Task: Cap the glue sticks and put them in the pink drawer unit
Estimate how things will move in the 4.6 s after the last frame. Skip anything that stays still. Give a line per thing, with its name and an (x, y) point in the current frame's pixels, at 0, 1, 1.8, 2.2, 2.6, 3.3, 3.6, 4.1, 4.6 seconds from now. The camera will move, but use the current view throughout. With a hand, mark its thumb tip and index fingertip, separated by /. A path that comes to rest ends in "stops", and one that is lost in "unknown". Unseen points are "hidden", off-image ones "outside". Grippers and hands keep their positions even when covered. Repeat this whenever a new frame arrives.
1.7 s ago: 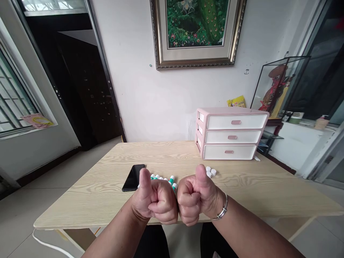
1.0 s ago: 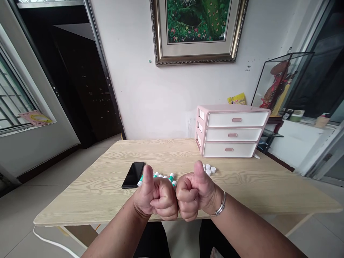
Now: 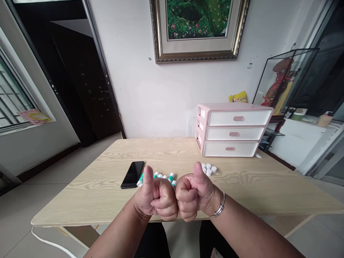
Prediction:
green and white glue stick: hidden hidden (172, 187) (172, 187) (172, 187) (172, 187) (172, 187) (172, 187) (177, 193)
left hand: (144, 166)/(150, 204) (147, 153)/(152, 188) (145, 151)/(148, 173) (152, 144)/(156, 166) (149, 145)/(154, 167) (157, 163)/(154, 171) (171, 188)/(168, 188) (171, 193)/(171, 192) (172, 199)/(174, 197)
right hand: (198, 160)/(196, 193) (193, 147)/(191, 179) (190, 144)/(191, 163) (191, 138)/(189, 158) (193, 141)/(189, 161) (182, 145)/(187, 154) (188, 147)/(189, 151) (200, 165)/(197, 166) (198, 171)/(198, 172)

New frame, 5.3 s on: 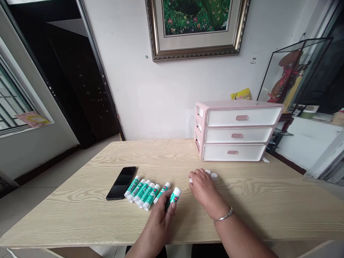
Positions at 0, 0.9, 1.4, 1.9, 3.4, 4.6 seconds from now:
green and white glue stick: (174, 198) (172, 186) (173, 186) (172, 187) (162, 196) (168, 194)
white glue stick cap: hidden (183, 172) (181, 176) (178, 181) (164, 186) (170, 182)
left hand: (176, 202)/(176, 194) (179, 191)/(181, 184) (179, 191)/(182, 182) (179, 192)/(183, 181) (166, 185)/(171, 204) (169, 183)/(179, 191)
right hand: (193, 182)/(191, 182) (187, 172)/(185, 168) (185, 176)/(181, 172) (182, 181)/(179, 175) (177, 192)/(172, 186) (171, 194)/(169, 185)

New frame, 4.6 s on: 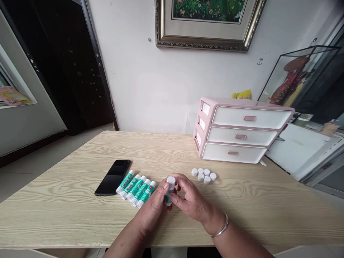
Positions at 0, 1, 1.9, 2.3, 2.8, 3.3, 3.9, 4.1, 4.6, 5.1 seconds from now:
green and white glue stick: (169, 196) (181, 178) stops
green and white glue stick: hidden (159, 190) (163, 190) (166, 187) (167, 187) (168, 188) (168, 192) (166, 191) (158, 200) (154, 200)
white glue stick cap: (171, 182) (175, 172) stops
white glue stick cap: hidden hidden hidden (193, 171) (178, 176) (174, 180) (172, 184) (170, 187) (160, 191) (155, 191)
left hand: (168, 182)/(178, 190) (163, 187)/(163, 184) (164, 191)/(162, 192) (170, 190)/(169, 184) (170, 189)/(170, 187) (173, 192)/(176, 182) (174, 195)/(176, 187) (171, 193)/(173, 194) (160, 186)/(163, 208) (156, 188)/(160, 208)
right hand: (170, 194)/(168, 184) (179, 177)/(181, 179) (196, 172)/(192, 169) (193, 171)/(190, 167) (180, 177)/(177, 170) (178, 181)/(175, 173) (174, 187)/(170, 179) (172, 192)/(168, 182) (178, 185)/(175, 180) (176, 186)/(173, 188)

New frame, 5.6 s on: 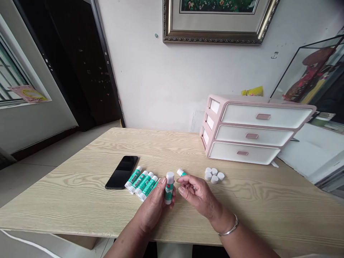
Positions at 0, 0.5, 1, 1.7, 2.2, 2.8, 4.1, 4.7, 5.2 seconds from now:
green and white glue stick: (169, 189) (175, 186) (181, 185) (183, 182) (184, 182) stops
green and white glue stick: (155, 187) (155, 187) (155, 187) (155, 187) (155, 187) (169, 185) (174, 183) (174, 187) (175, 188)
white glue stick cap: (170, 176) (173, 174) (175, 176) (177, 176) (179, 175) stops
white glue stick cap: hidden hidden hidden hidden hidden hidden (200, 173) (187, 174) (179, 181)
left hand: (166, 178)/(175, 187) (170, 180)/(168, 170) (170, 184)/(170, 180) (163, 191)/(165, 183) (162, 190)/(163, 181) (164, 188)/(166, 178) (178, 185)/(176, 178) (178, 191)/(177, 183) (177, 195)/(176, 196)
right hand: (179, 190)/(177, 184) (176, 194)/(173, 183) (181, 189)/(177, 179) (183, 184)/(181, 183) (184, 184)/(182, 178) (194, 172)/(194, 171) (199, 174)/(197, 174) (188, 173)/(187, 170) (181, 182)/(181, 180)

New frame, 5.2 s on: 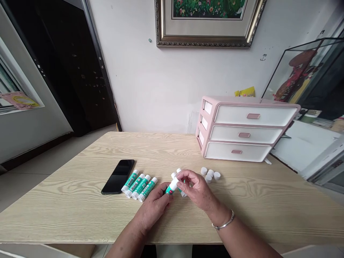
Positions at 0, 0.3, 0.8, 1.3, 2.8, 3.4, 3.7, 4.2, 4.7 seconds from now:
green and white glue stick: (170, 189) (167, 195) (157, 196) (155, 194) (179, 188) stops
green and white glue stick: (148, 189) (148, 189) (148, 189) (148, 189) (148, 189) (152, 188) (157, 188) (162, 184) (163, 186)
white glue stick cap: (175, 182) (172, 186) (158, 187) (156, 184) (174, 177) stops
white glue stick cap: hidden hidden hidden hidden hidden (200, 170) (198, 170) (194, 168) (189, 171)
left hand: (174, 196)/(173, 198) (170, 186)/(172, 198) (158, 180)/(161, 200) (155, 178)/(161, 195) (168, 195)/(168, 184) (149, 192)/(149, 184) (155, 188)/(153, 187) (163, 184)/(162, 181) (165, 186)/(164, 183)
right hand: (177, 183)/(177, 181) (175, 187)/(175, 183) (184, 174)/(184, 173) (184, 176)/(184, 174) (192, 167)/(189, 167) (201, 172)/(199, 172) (199, 171)/(198, 170) (192, 169)/(189, 167) (193, 175)/(188, 170)

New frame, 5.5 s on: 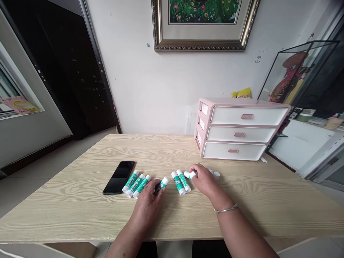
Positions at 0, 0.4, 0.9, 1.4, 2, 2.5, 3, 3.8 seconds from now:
green and white glue stick: (191, 176) (191, 176) hidden hidden (192, 173) (194, 170) (184, 177) (185, 178)
green and white glue stick: (162, 185) (164, 182) (173, 182) (173, 184) (159, 188) (161, 181) (167, 184) (168, 186)
white glue stick cap: (187, 174) (187, 174) hidden hidden (187, 170) (189, 167) (181, 170) (183, 169)
white glue stick cap: (192, 174) (188, 170) (182, 174) (178, 181) (161, 181) (164, 176) (168, 176) (167, 175)
left hand: (165, 187)/(164, 183) (168, 182)/(169, 181) (176, 183)/(177, 185) (174, 185)/(179, 186) (161, 177)/(162, 195) (166, 179)/(164, 187) (169, 187)/(168, 179) (153, 189)/(155, 183)
right hand: (196, 176)/(190, 173) (189, 173)/(187, 168) (183, 176)/(179, 170) (177, 183)/(172, 176) (198, 168)/(194, 165) (196, 172)/(192, 168) (186, 176)/(182, 175) (195, 169)/(192, 171)

